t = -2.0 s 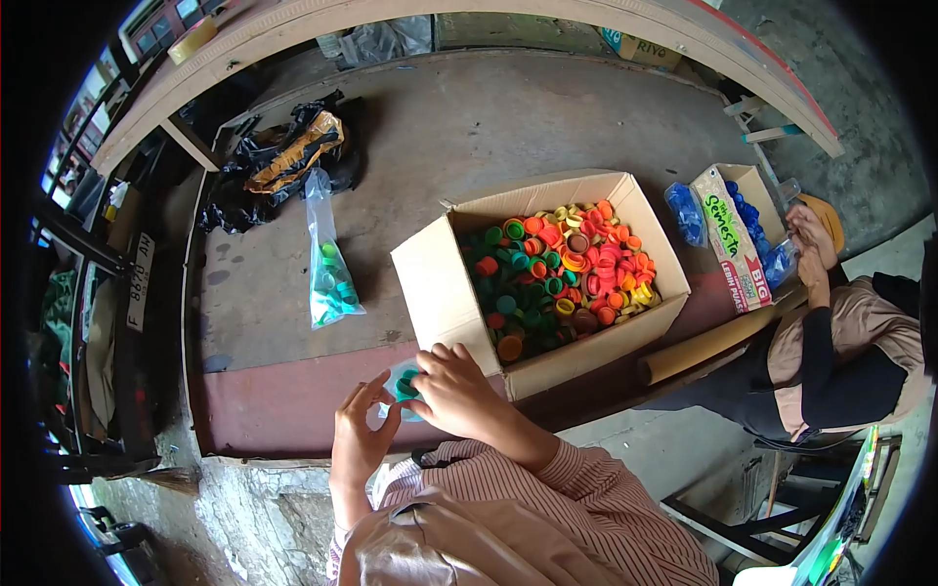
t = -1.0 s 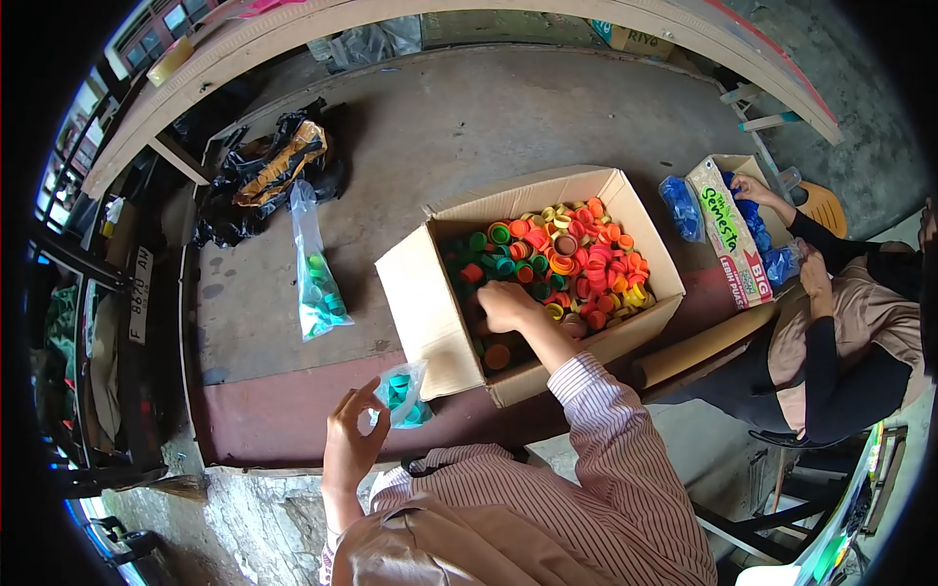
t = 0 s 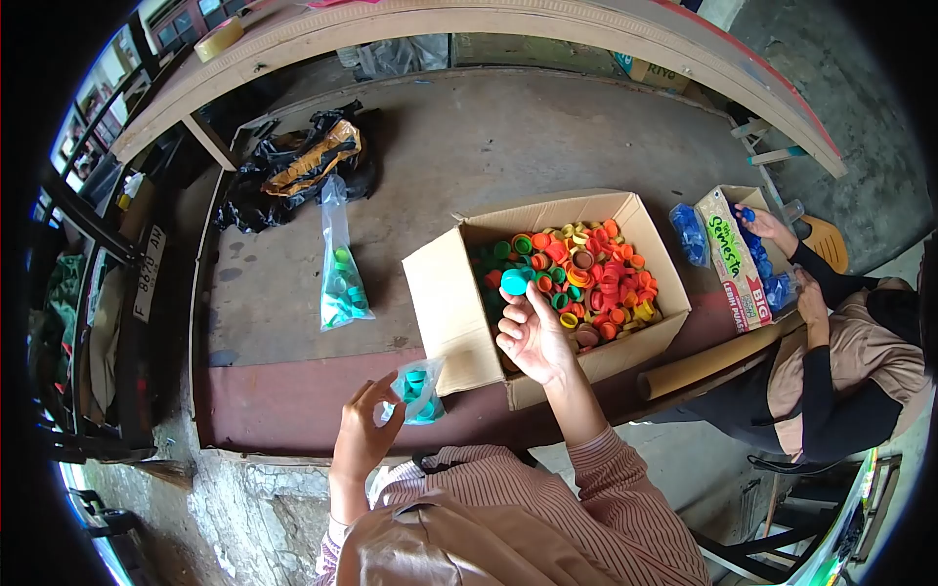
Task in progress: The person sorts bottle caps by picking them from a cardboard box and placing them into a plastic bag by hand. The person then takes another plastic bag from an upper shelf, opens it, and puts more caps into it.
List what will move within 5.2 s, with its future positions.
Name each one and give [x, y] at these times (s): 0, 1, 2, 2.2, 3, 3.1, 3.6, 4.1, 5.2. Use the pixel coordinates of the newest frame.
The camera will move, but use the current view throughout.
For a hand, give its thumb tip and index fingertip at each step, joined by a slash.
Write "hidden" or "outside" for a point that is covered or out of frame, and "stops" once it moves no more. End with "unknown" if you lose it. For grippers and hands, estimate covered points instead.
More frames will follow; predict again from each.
clear plastic bag of teal caps: [416, 394] [417, 388] [415, 381] [413, 383] [408, 394] [407, 393] [412, 379] stops
teal bottle caps: [514, 281] hidden hidden hidden [401, 381] [401, 381] hidden hidden hidden
left hand: [399, 407]/[396, 373] [395, 404]/[393, 370] [392, 398]/[388, 364] [390, 398]/[387, 364] [389, 395]/[384, 363] [389, 394]/[386, 362] [388, 395]/[391, 370] [381, 391]/[387, 361] [381, 400]/[390, 369]
right hand: [534, 283]/[504, 291] [516, 263]/[514, 258] [484, 252]/[482, 255] [495, 249]/[492, 249] [410, 381]/[405, 367] [411, 381]/[409, 369] [494, 262]/[496, 260] [494, 243]/[497, 248] [489, 255]/[486, 259]

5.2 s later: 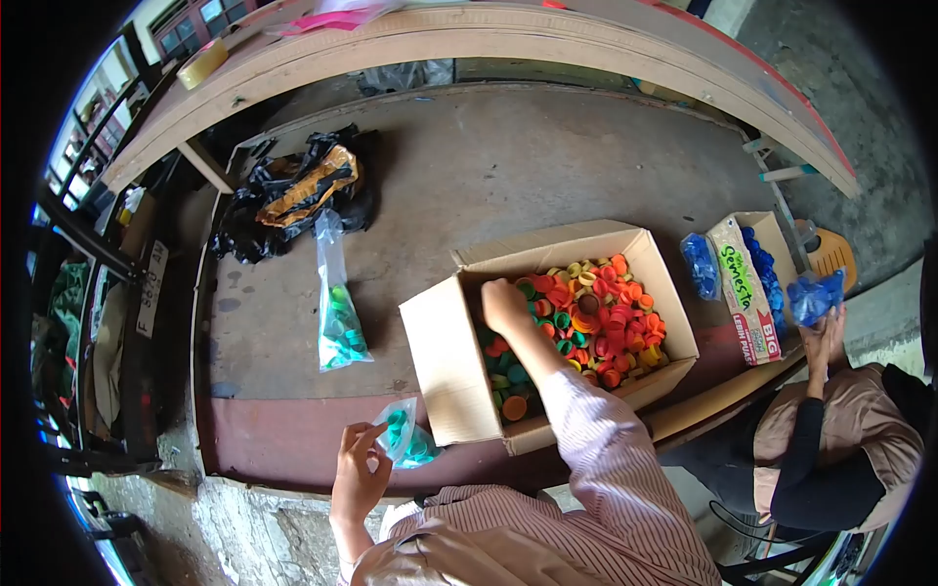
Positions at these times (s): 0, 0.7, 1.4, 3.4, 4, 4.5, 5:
teal bottle caps: hidden [499, 302] [514, 348] hidden hidden hidden hidden
teal bottle caps: hidden hidden hidden hidden hidden [556, 319] [534, 317]
right hand: [490, 298]/[488, 301] [490, 308]/[490, 295] [504, 362]/[532, 325] [503, 317]/[502, 307] [521, 332]/[518, 327] [562, 321]/[542, 301] [525, 330]/[522, 322]

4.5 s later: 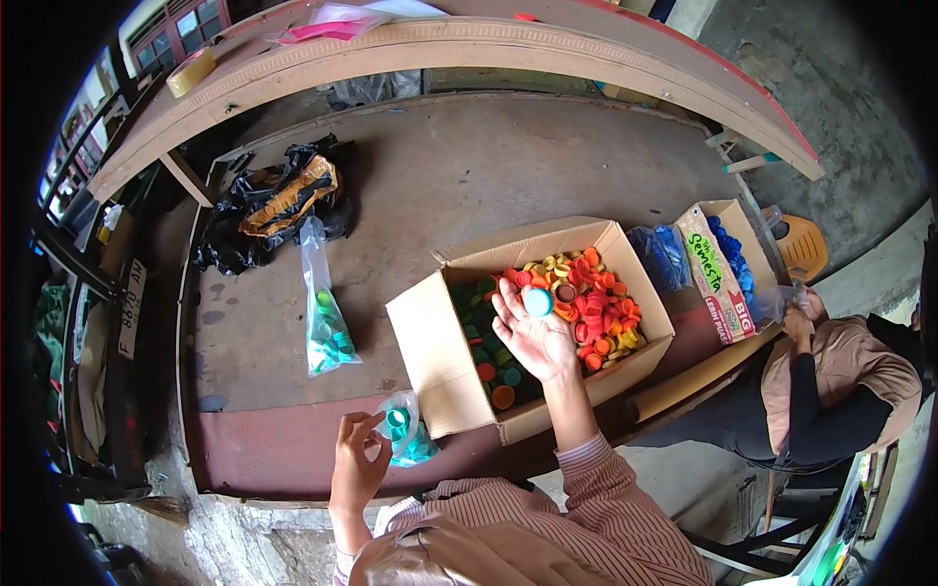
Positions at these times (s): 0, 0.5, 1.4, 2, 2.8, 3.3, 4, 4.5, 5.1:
teal bottle caps: [538, 302] [517, 302] [482, 302] [521, 319] [394, 419] hidden hidden hidden hidden
teal bottle cap: hidden hidden hidden hidden hidden [492, 325] [397, 418] hidden hidden
right hand: [544, 303]/[524, 286] [507, 321]/[504, 313] [498, 297]/[494, 301] [520, 329]/[525, 323] [407, 427]/[414, 424] [501, 330]/[499, 330] [416, 416]/[415, 407] [501, 339]/[501, 337] [482, 341]/[481, 347]

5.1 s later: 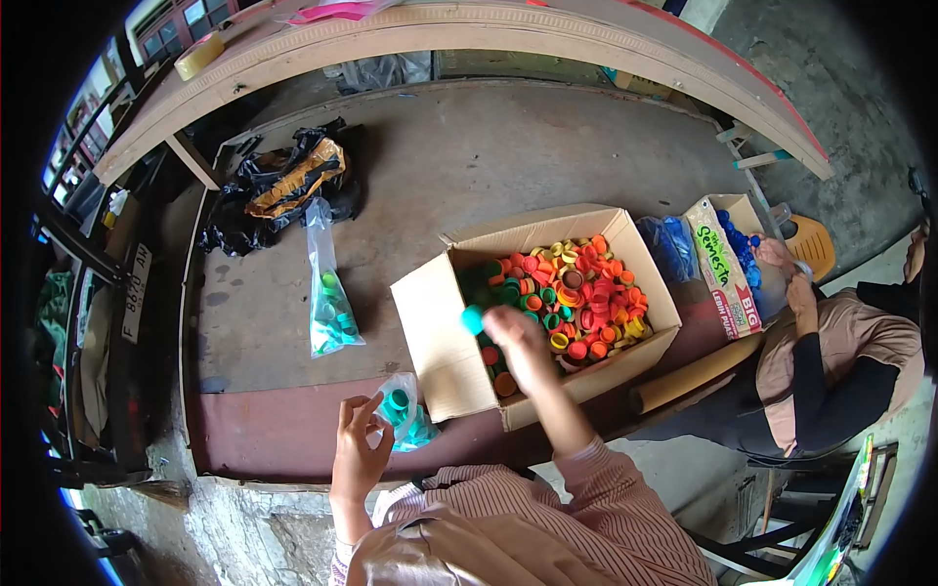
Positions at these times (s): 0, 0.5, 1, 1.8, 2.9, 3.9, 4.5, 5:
clear plastic bag of teal caps: [405, 415] [404, 412] [406, 411] [405, 413] [402, 417] [415, 408] [404, 422] [397, 442]
left hand: [386, 428]/[383, 396] [383, 427]/[378, 391] [386, 425]/[382, 391] [386, 428]/[383, 393] [386, 426]/[381, 390] [390, 424]/[390, 387] [389, 436]/[382, 400] [373, 432]/[350, 407]
right hand: [487, 323]/[485, 329] [488, 313]/[481, 302] [505, 298]/[496, 291] [479, 321]/[481, 301] [406, 416]/[406, 399] [483, 309]/[481, 308] [461, 363]/[452, 357] [415, 423]/[397, 405]

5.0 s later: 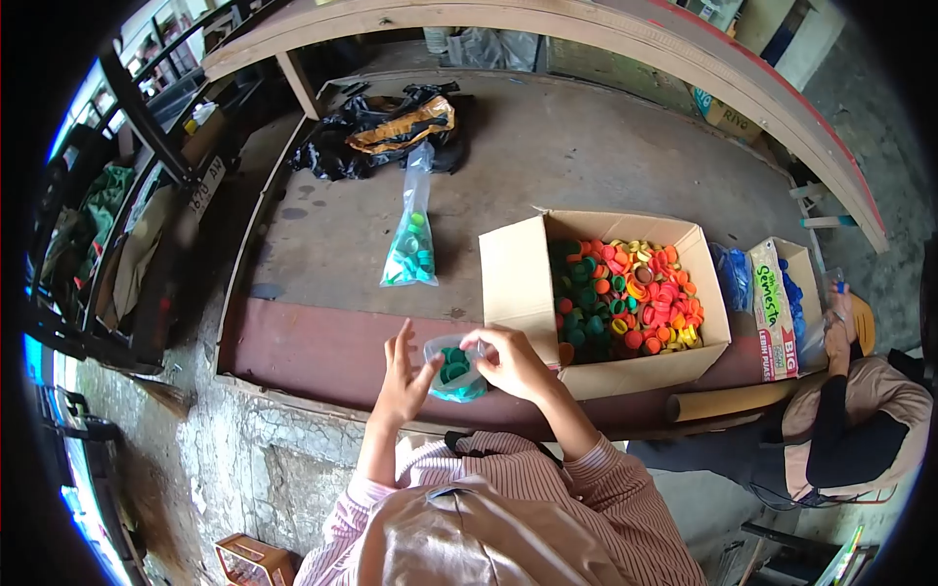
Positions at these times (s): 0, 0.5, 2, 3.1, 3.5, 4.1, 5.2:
clear plastic bag of teal caps: [456, 371] [430, 333] [449, 366] [468, 216] stops
empty clear plastic bag: hidden hidden hidden hidden hidden outside [584, 139]
left hand: [435, 355]/[419, 326] [403, 324]/[398, 297] [460, 386]/[454, 366] [466, 198]/[458, 188] [442, 214]/[413, 186] [349, 290]/[321, 273] [432, 290]/[446, 260]
right hand: [477, 360]/[465, 337] [452, 324]/[451, 318] [438, 306]/[449, 299] [601, 329]/[606, 325] [610, 236]/[609, 222] outside [693, 114]/[662, 111]

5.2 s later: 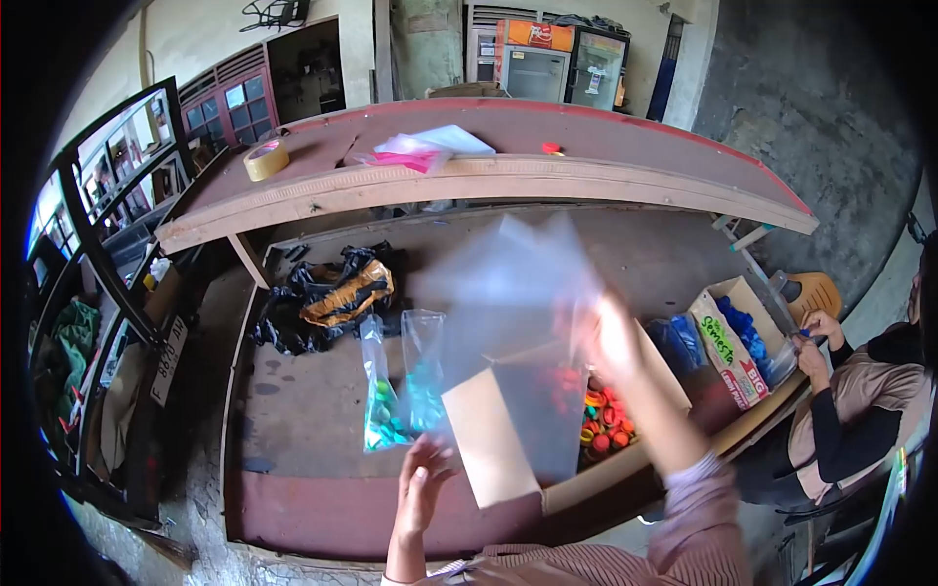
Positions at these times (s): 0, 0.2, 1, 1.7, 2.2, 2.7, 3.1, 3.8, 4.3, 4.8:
empty clear plastic bag: [506, 330] [501, 457] [459, 533] [472, 507] [482, 508] [475, 498] [479, 507] [462, 504] [437, 502] [467, 508]
left hand: [417, 467]/[420, 435] [420, 515]/[463, 458] [463, 525]/[448, 511] [448, 503]/[455, 504] [457, 510]/[472, 509] [446, 505]/[468, 494] [457, 502]/[479, 492] [453, 516]/[440, 496] [460, 528]/[433, 517] [453, 530]/[438, 523]
right hand: [592, 276]/[566, 279] [579, 408]/[563, 406] [486, 527]/[494, 508] [491, 485]/[483, 487] [486, 476]/[478, 481] [499, 463]/[483, 471] [488, 467]/[480, 470] [477, 501]/[465, 464] [472, 542]/[460, 526] [476, 531]/[471, 517]

